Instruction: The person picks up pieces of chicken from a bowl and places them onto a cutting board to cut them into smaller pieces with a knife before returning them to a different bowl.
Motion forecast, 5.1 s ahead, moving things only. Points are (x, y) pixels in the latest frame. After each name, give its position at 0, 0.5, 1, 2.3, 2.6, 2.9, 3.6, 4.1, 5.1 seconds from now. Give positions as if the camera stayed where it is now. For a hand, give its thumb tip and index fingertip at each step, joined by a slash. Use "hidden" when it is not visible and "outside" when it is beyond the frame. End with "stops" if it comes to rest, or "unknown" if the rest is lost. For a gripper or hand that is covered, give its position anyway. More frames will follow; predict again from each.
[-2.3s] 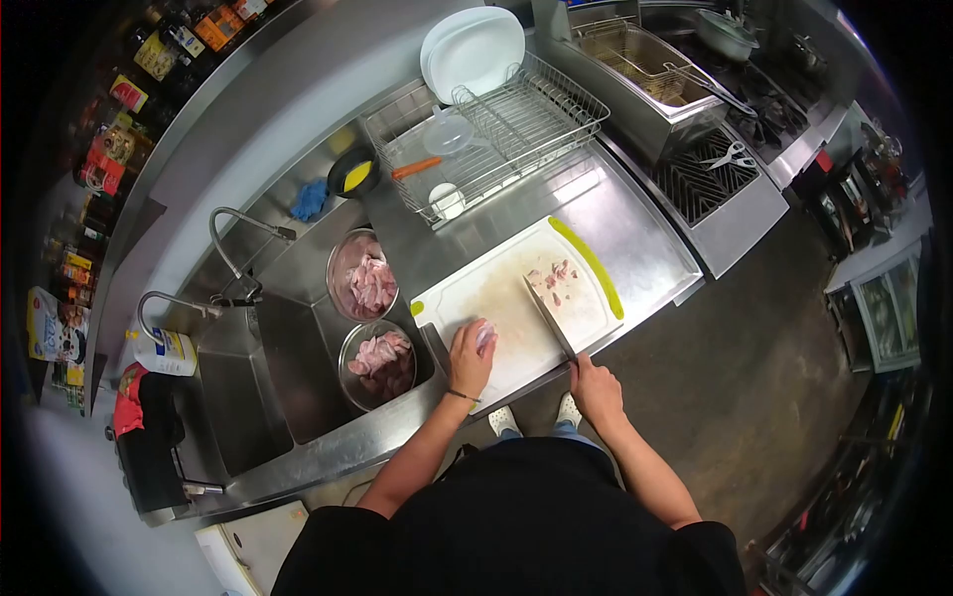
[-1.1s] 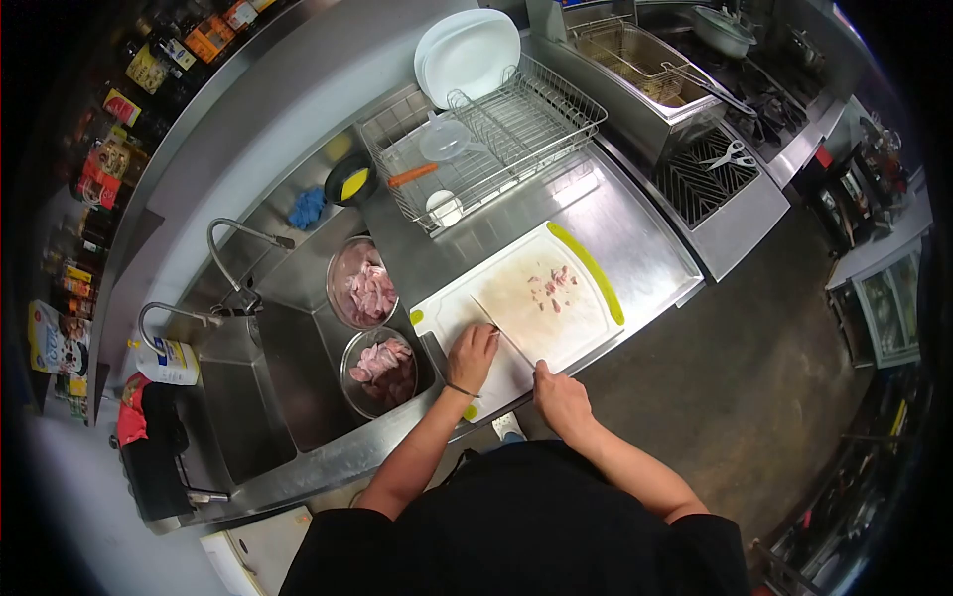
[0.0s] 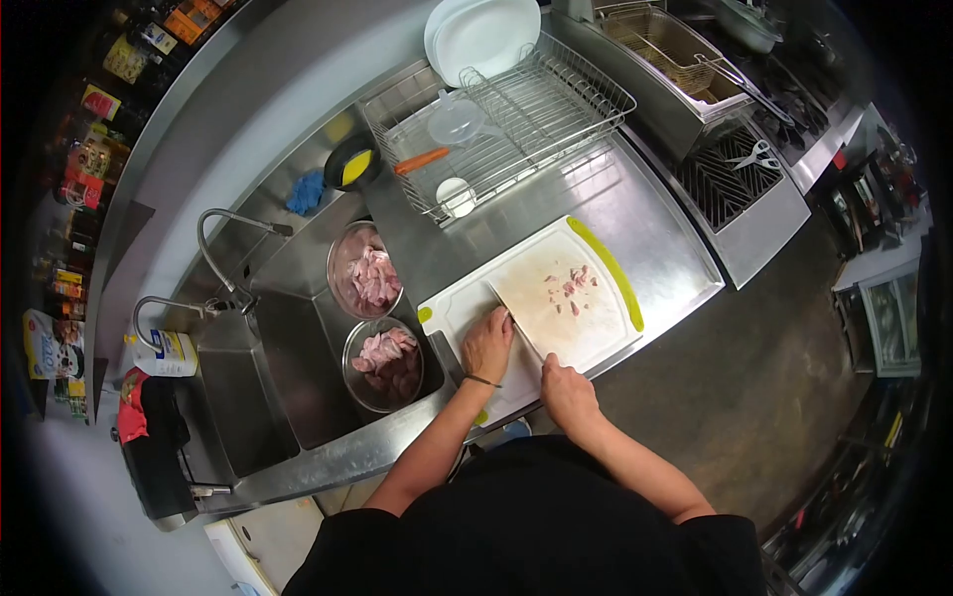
large kitchen knife: (524, 335) (512, 317) (530, 343) (517, 320) (563, 318) (540, 331) (549, 329) (549, 324) (568, 321)
small raw chicken piece: (506, 319) (494, 321) (496, 326) (511, 332) (493, 324) (480, 341) hidden hidden hidden
large raw chicken piece: hidden hidden hidden hidden hidden hidden hidden (382, 347) (504, 318)
left hand: (507, 316)/(502, 306) (497, 313)/(491, 308) (501, 329)/(498, 321) (511, 337)/(510, 324) (494, 324)/(492, 312) (478, 329)/(475, 317) (389, 360)/(372, 333) (393, 349)/(387, 339) (495, 292)/(487, 283)
right hand: (552, 371)/(555, 369) (534, 349)/(541, 343) (559, 377)/(568, 374) (548, 354)/(551, 348) (584, 357)/(592, 356) (562, 374)/(571, 374) (552, 375)/(564, 375) (549, 371)/(558, 370) (578, 365)/(588, 369)

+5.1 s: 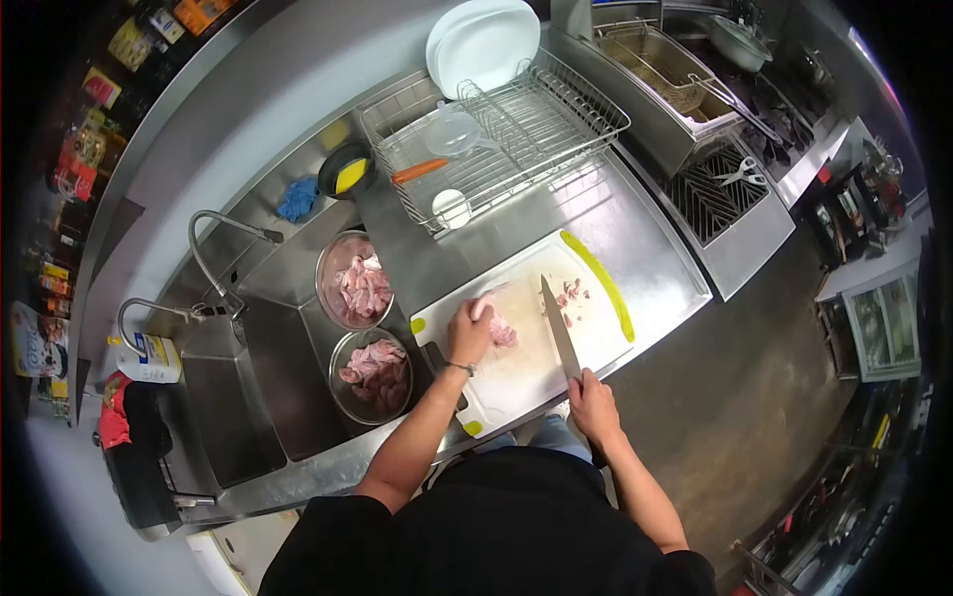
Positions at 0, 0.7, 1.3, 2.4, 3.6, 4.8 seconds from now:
large kitchen knife: (561, 332) (541, 345) (525, 352) (496, 340) (504, 351) (547, 321)
slim raw chicken wing section: hidden hidden hidden (470, 348) (428, 323) (536, 340)
left hand: (489, 304)/(481, 295) (479, 327)/(463, 315) (472, 327)/(464, 318) (478, 337)/(476, 331) (428, 306)/(432, 300) (536, 345)/(536, 334)
right hand: (572, 376)/(581, 379) (563, 384)/(573, 382) (547, 391)/(555, 390) (516, 373)/(525, 374) (530, 382)/(540, 380) (570, 367)/(575, 365)

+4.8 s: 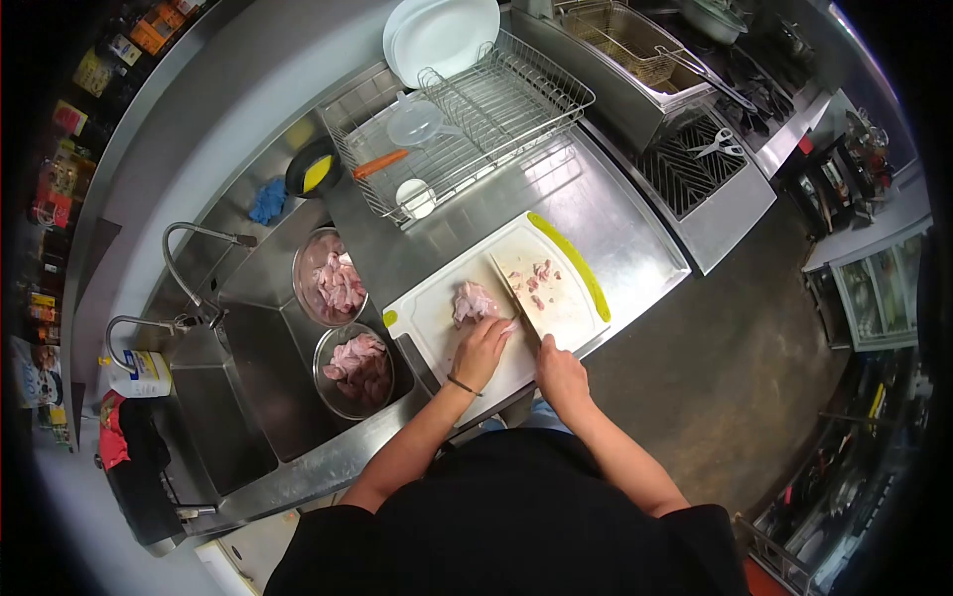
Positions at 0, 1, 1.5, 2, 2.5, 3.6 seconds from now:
large kitchen knife: (518, 305) (536, 319) (545, 330) (549, 327) (541, 320) (530, 309)
slim raw chicken wing section: (508, 325) (512, 325) (525, 324) (535, 319) hidden (450, 357)
left hand: (508, 330)/(507, 319) (513, 322)/(508, 313) (529, 325)/(526, 315) (534, 317)/(533, 312) (532, 322)/(532, 318) (458, 350)/(445, 348)
right hand: (544, 351)/(550, 348) (560, 362)/(569, 362) (575, 374)/(580, 373) (582, 370)/(584, 369) (571, 365)/(572, 360) (551, 349)/(560, 350)

